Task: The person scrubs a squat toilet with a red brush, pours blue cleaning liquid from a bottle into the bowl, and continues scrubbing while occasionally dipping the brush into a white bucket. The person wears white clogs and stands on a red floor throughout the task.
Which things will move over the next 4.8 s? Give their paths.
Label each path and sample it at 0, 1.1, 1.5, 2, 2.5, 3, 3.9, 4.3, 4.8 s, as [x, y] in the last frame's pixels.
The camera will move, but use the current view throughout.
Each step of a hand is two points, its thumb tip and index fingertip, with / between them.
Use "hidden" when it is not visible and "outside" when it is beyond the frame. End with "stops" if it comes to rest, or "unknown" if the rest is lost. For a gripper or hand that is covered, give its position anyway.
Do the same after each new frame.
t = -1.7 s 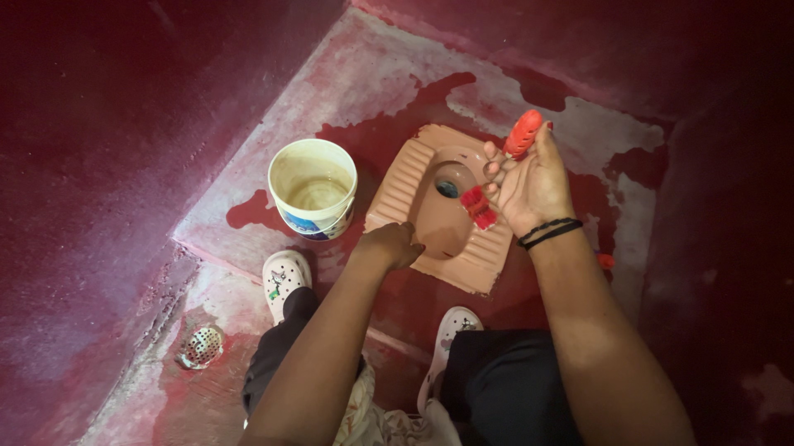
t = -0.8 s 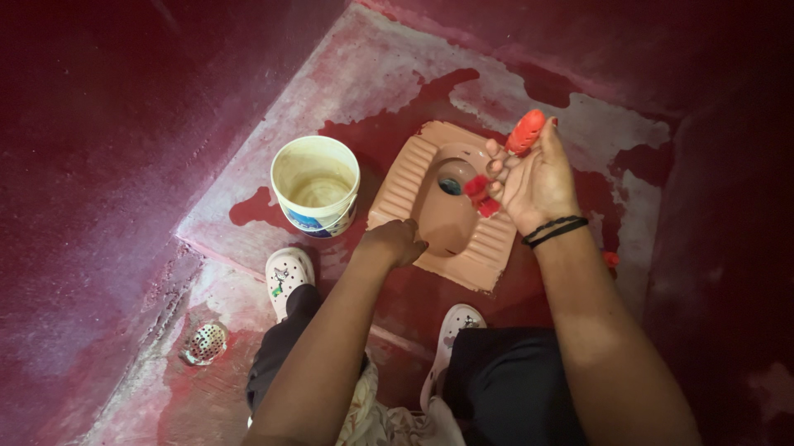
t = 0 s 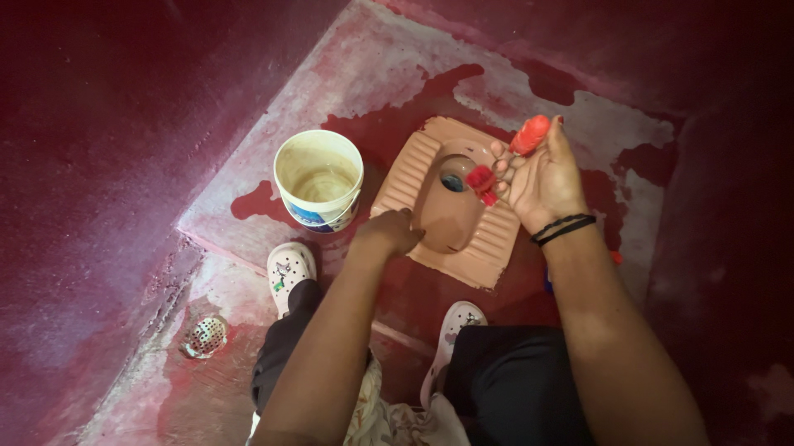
red toilet brush: [511, 159] [447, 221] [433, 235] [439, 238] [436, 235] [436, 234] [437, 218] [448, 212] [424, 225]
white bucket with blue label: [319, 180] [315, 198] [328, 200] [342, 196] [346, 195] [354, 194] [324, 174] stops
left hand: [420, 234]/[405, 221] [310, 232]/[281, 232] [314, 195]/[297, 180] [366, 178]/[350, 165] [371, 173]/[349, 160] [388, 174]/[367, 159] [289, 170]/[279, 172] [298, 197]/[271, 190] [324, 205]/[289, 177]
right hand: [564, 115]/[520, 144] [472, 279]/[469, 249] [469, 291]/[467, 268] [470, 291]/[469, 269] [468, 290]/[467, 269] [468, 290]/[466, 267] [472, 257]/[465, 238] [478, 252]/[476, 237] [463, 260]/[452, 238]

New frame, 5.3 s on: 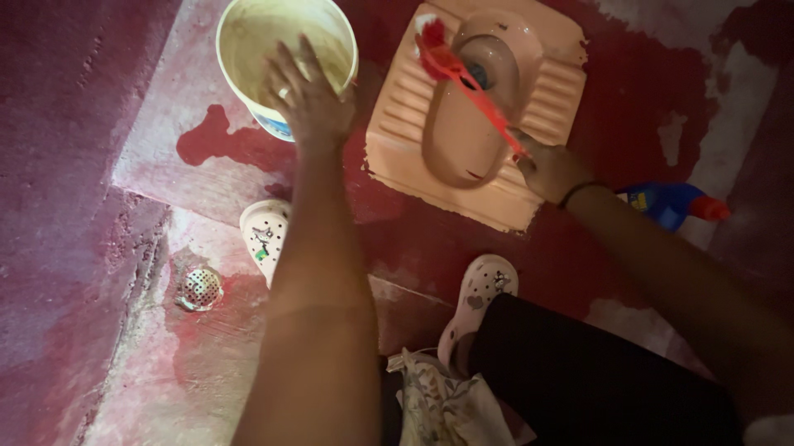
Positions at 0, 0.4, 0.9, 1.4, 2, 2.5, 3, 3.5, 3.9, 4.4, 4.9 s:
red toilet brush: [479, 97] [474, 106] [467, 112] [480, 100] [457, 121] [493, 101] [457, 120] [466, 112] [475, 99] [475, 90] [443, 122]
left hand: [353, 84]/[296, 30] [368, 85]/[312, 39] [368, 90]/[312, 42] [368, 87]/[313, 39] [366, 89]/[313, 42] [367, 93]/[316, 45] [367, 98]/[318, 48] stops
right hand: [517, 160]/[510, 123] [533, 165]/[526, 134] [533, 167]/[532, 163] [535, 161]/[534, 139] [535, 175]/[529, 150] [542, 165]/[542, 135] [521, 176]/[511, 149] [527, 169]/[524, 139] [524, 161]/[527, 131] [515, 154]/[512, 115] [502, 184]/[492, 147]

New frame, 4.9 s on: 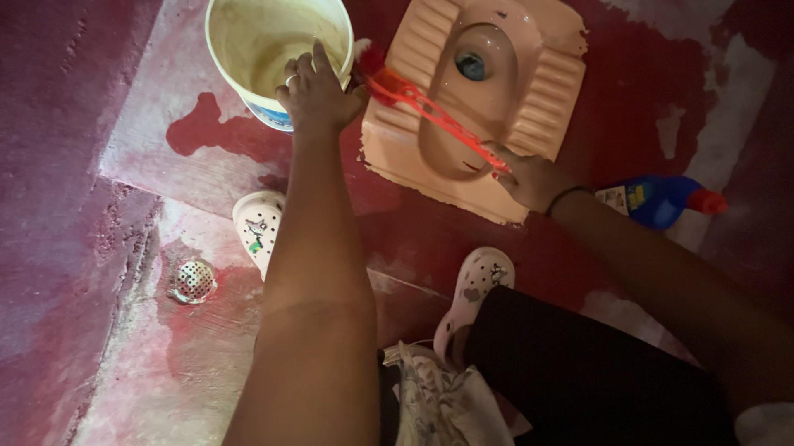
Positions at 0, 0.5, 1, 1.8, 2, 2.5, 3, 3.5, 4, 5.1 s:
red toilet brush: [437, 115] [438, 114] [471, 98] [561, 133] [556, 170] [547, 213] [584, 186] [582, 156] [565, 164] [584, 144]
white bucket with blue label: [279, 56] [279, 56] [279, 56] [421, 79] [473, 80] [503, 92] [426, 77] [322, 22] [336, 39] [315, 45]
left hand: [363, 94]/[314, 41] [364, 94]/[314, 41] [282, 87]/[213, 97] [416, 61]/outside [490, 80]/[488, 19] [508, 82]/[512, 36] [382, 40]/[347, 20] [302, 59]/[269, 60] [324, 47]/[272, 65] outside
right hand: [496, 177]/[486, 139] [501, 182]/[491, 144] [541, 155]/[543, 132] [593, 202]/[596, 175] [578, 238]/[587, 214] [577, 289]/[583, 260] [588, 267]/[598, 243] [590, 237]/[599, 211] [572, 229]/[574, 202] [616, 168]/[605, 164]

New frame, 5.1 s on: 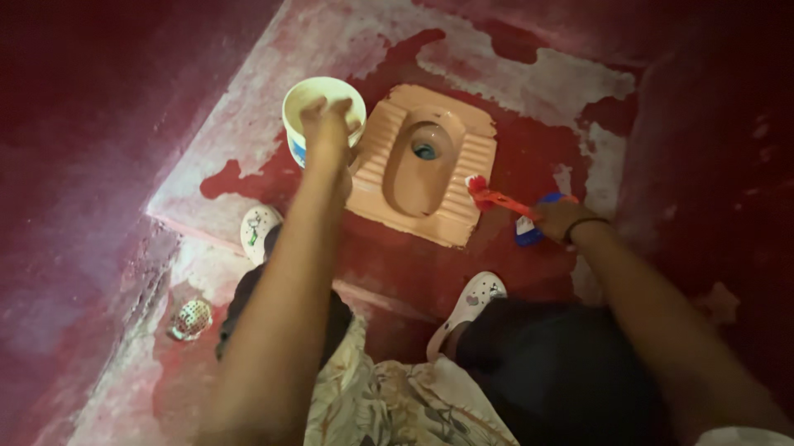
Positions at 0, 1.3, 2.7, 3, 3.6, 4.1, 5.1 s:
red toilet brush: [509, 204] [501, 198] [501, 192] stops
left hand: [346, 105]/[323, 100] [326, 106]/[322, 86] [332, 112]/[326, 91] [336, 109]/[333, 91] [337, 115]/[335, 94] stops
right hand: [533, 216]/[529, 218] [528, 235]/[523, 206] [537, 218]/[529, 193] [531, 223]/[524, 199] [530, 219]/[520, 192] stops

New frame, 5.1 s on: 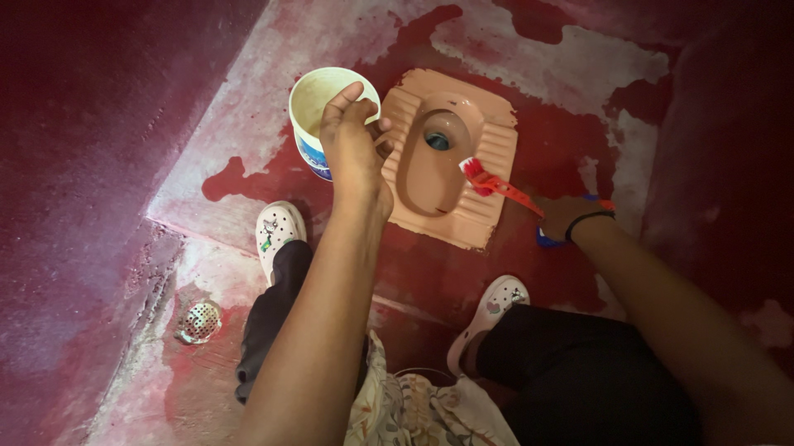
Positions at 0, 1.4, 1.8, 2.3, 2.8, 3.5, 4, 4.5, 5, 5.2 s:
red toilet brush: [511, 192] [511, 191] [513, 192] [487, 206] [504, 193] [498, 194] [483, 203] [489, 200] [500, 191] [508, 180]
right hand: [545, 224]/[535, 192] [544, 225]/[535, 192] [545, 222]/[542, 196] [550, 213]/[553, 206] [552, 205]/[558, 207] [541, 207]/[556, 208] [537, 212]/[541, 203] [539, 209]/[550, 210] [544, 204]/[551, 203] [544, 201]/[548, 199]

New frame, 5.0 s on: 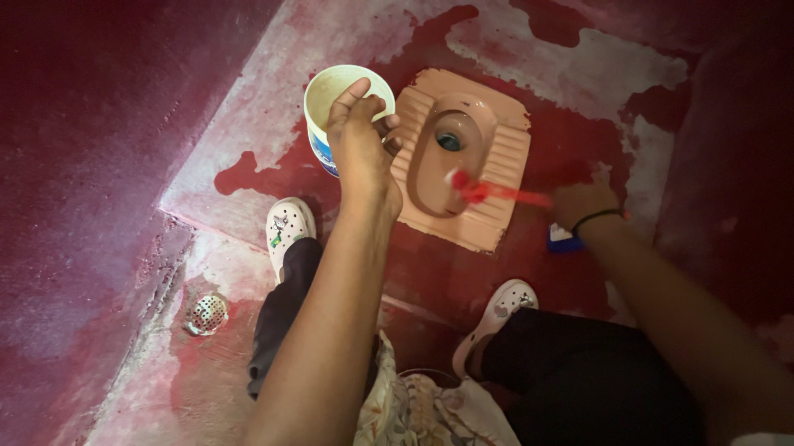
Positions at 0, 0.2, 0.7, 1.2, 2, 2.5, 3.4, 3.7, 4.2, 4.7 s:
red toilet brush: [509, 193] [517, 182] [514, 186] [516, 187] [531, 182] [532, 195] [532, 194] [528, 181] [529, 180] [532, 189]
right hand: [553, 208]/[560, 207] [553, 204]/[557, 203] [547, 204]/[552, 202] [551, 204]/[552, 200] [565, 207]/[569, 207] [573, 202]/[582, 205] [566, 214]/[572, 214] [558, 203]/[568, 206] [565, 206]/[569, 205] [562, 215]/[568, 214]

